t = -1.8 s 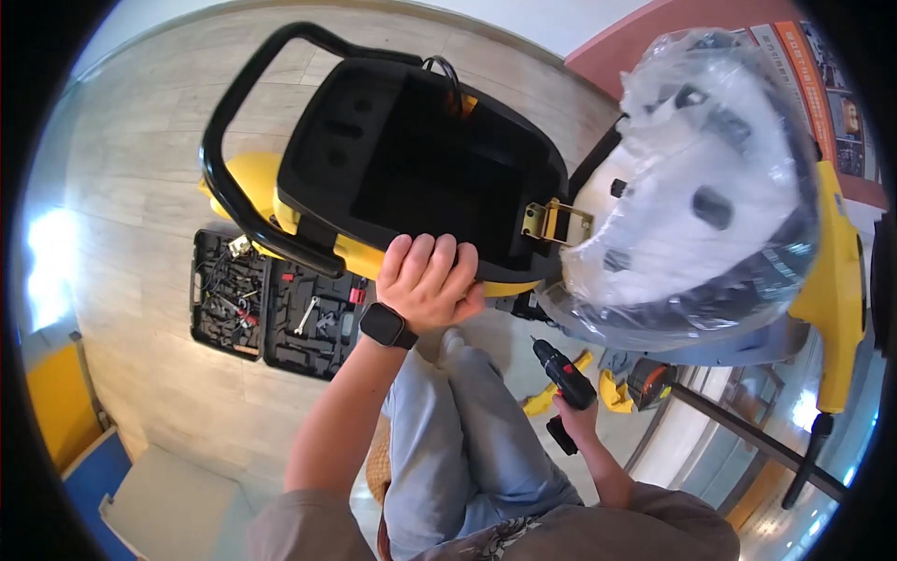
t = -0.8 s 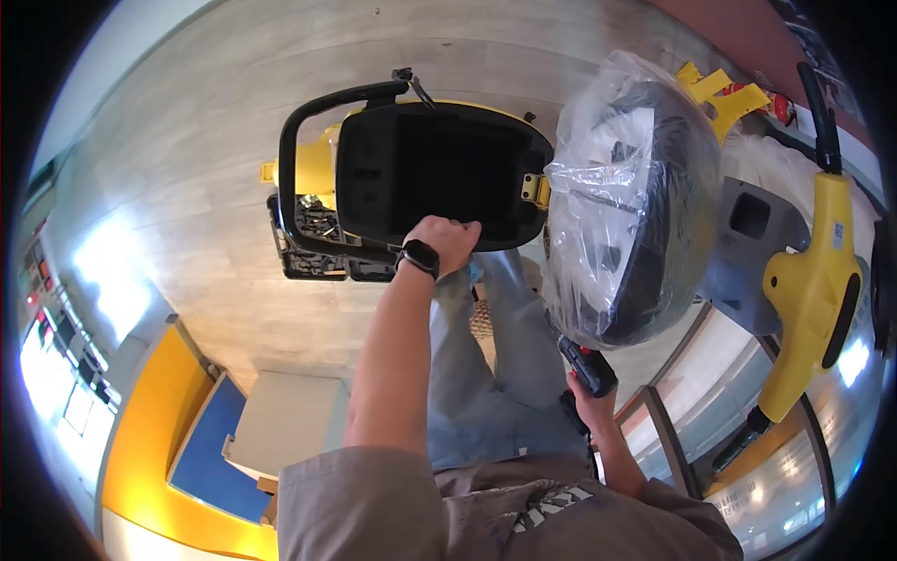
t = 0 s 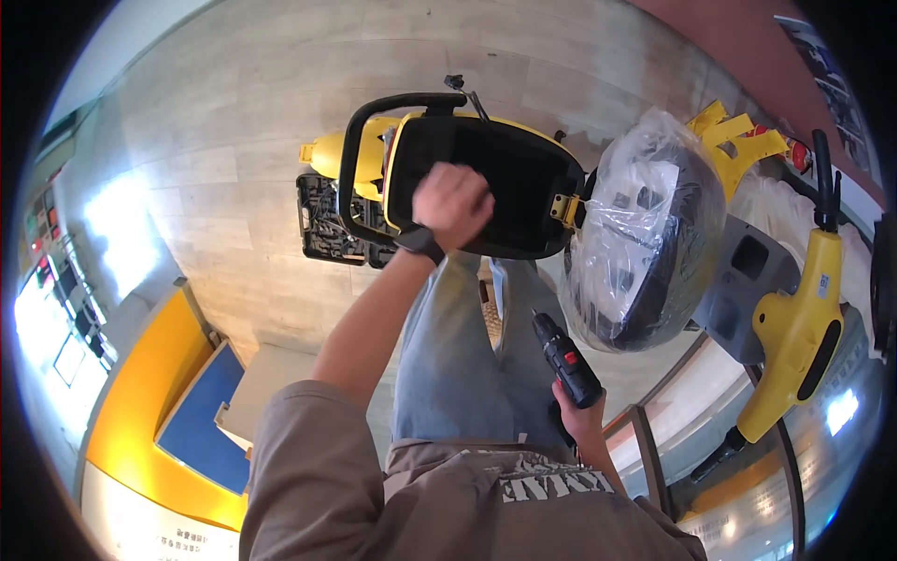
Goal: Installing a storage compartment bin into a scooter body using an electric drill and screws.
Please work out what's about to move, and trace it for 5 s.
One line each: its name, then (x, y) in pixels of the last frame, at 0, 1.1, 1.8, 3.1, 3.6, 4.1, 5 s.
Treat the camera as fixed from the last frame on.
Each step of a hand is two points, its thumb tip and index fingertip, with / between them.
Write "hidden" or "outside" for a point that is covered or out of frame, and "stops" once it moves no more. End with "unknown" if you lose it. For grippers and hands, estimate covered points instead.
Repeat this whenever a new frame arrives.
black cordless drill: (568, 365) (555, 371) (551, 354) (572, 373) (593, 417) (582, 461) (579, 455)
small metal screw: hidden hidden hidden hidden (459, 281) (507, 363) (529, 362)
left hand: (490, 206)/(480, 184) (477, 177)/(473, 176) (490, 174)/(482, 168) (479, 149)/(476, 146) (435, 279)/(445, 274) (469, 346)/(493, 354) (505, 352)/(531, 359)
right hand: (555, 385)/(561, 380) (538, 395)/(554, 387) (552, 390)/(561, 375) (555, 397)/(563, 391) (568, 436)/(583, 424) (559, 471)/(582, 464) (572, 461)/(598, 442)

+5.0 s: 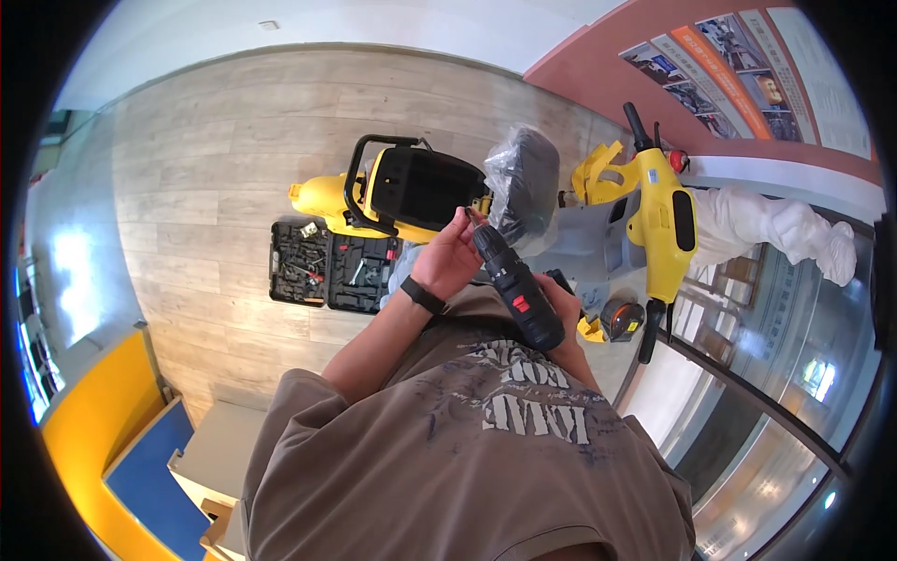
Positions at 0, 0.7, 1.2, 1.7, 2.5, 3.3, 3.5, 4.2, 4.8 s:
black cordless drill: (520, 293) (535, 302) (544, 304) (545, 301) (496, 263) (446, 193) stops
small metal screw: (468, 212) (481, 219) (488, 223) (485, 223) (440, 216) (413, 199) (417, 201) hidden hidden
left hand: (455, 208)/(468, 209) (471, 219)/(483, 214) (478, 225)/(490, 221) (471, 219)/(485, 220) (431, 214)/(438, 213) (407, 203)/(413, 198) (410, 204)/(416, 199) stops
right hand: (517, 302)/(528, 276) (531, 310)/(539, 285) (537, 310)/(543, 286) (537, 310)/(542, 286) (492, 289)/(497, 268) (447, 213)/(450, 207) (449, 209)/(451, 204) (445, 200)/(449, 193) (448, 204)/(455, 196)

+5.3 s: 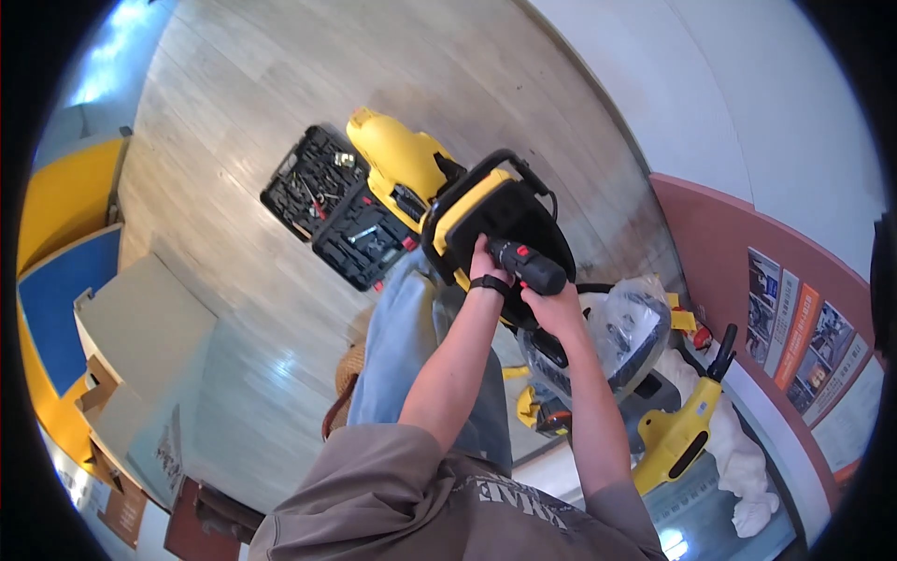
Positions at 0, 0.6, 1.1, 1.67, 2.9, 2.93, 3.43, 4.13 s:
left hand: (480, 232)/(499, 237) (480, 251)/(494, 252) (497, 298)/(499, 265) (489, 294)/(488, 268) (475, 287)/(489, 280) stops

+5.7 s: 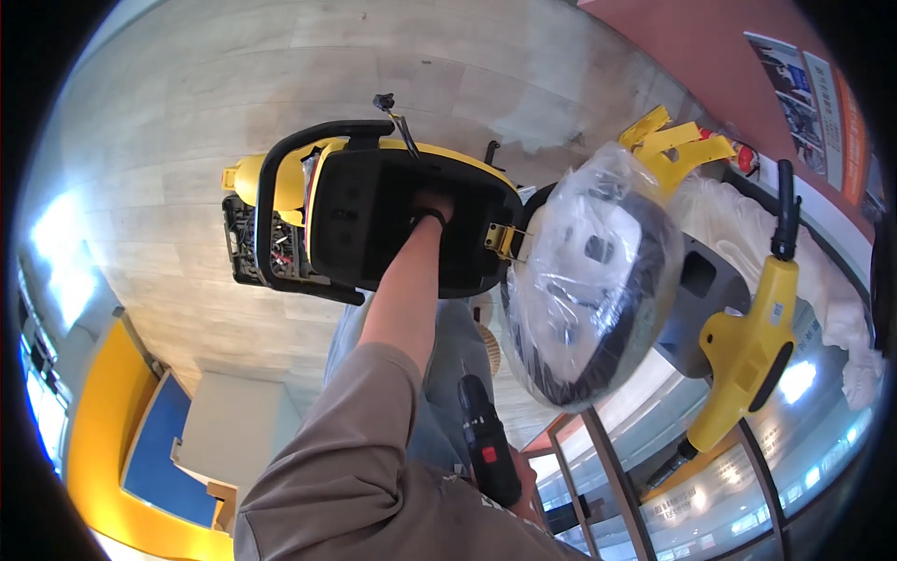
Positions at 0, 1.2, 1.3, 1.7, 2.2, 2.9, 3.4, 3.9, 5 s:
black cordless drill: (486, 442) (501, 438) (502, 438) (504, 437) (504, 433) (503, 426) (511, 414) (512, 409) (515, 352)
left hand: (449, 185)/(442, 183) (463, 179)/(451, 184) (462, 177)/(446, 181) (455, 182)/(440, 186) (464, 182)/(449, 176) (441, 184)/(436, 192) (464, 199)/(462, 199) (430, 236)/(439, 237) (386, 236)/(396, 230)
right hand: (475, 466)/(489, 440) (501, 463)/(511, 449) (537, 452)/(518, 448) (532, 455)/(521, 446) (508, 457)/(516, 443) (488, 455)/(510, 428) (497, 443)/(511, 430) (501, 435)/(514, 422) (491, 394)/(497, 383)

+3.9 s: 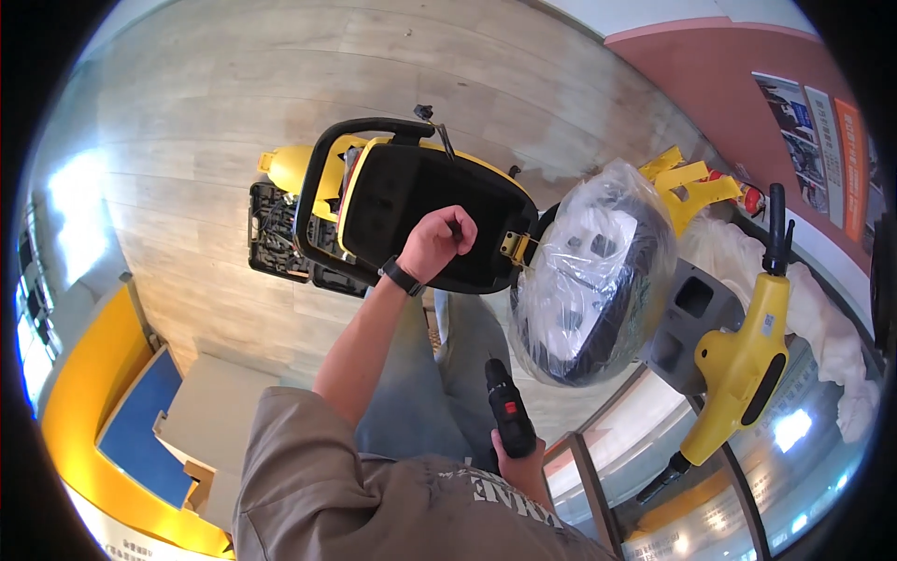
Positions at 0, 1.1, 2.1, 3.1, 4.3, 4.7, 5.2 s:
black cordless drill: (509, 410) (518, 343) (501, 314) (468, 217) (470, 178) stops
small metal screw: (458, 233) hidden (434, 235) (429, 181) (433, 172) (436, 172) (441, 175)
left hand: (452, 232)/(460, 233) (413, 226)/(424, 221) (409, 228)/(428, 226) (419, 183)/(430, 169) (423, 174)/(430, 167) (428, 175)/(432, 169) (433, 174)/(437, 176)
right hand: (495, 434)/(509, 424) (493, 382)/(498, 372) (480, 351)/(486, 340) (458, 254)/(465, 251) (467, 209)/(468, 206) (468, 208)/(470, 207) unknown

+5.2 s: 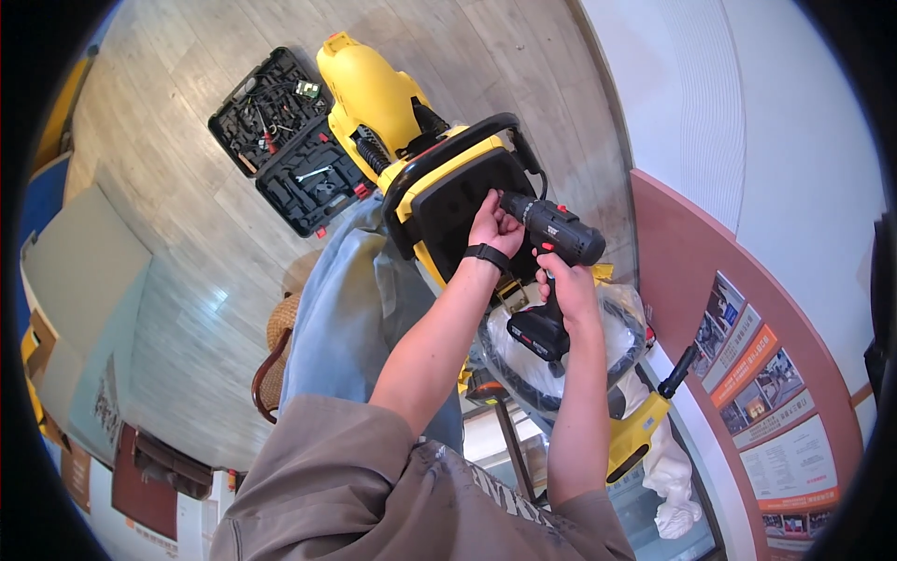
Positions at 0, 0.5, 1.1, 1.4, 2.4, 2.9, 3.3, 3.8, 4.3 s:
left hand: (490, 188)/(495, 194) (492, 226)/(496, 223) (490, 237)/(482, 199) (491, 232)/(482, 195) (488, 231)/(478, 227) (483, 211)/(479, 199) (483, 197)/(481, 178) (472, 216)/(482, 192) (472, 198)/(472, 181)

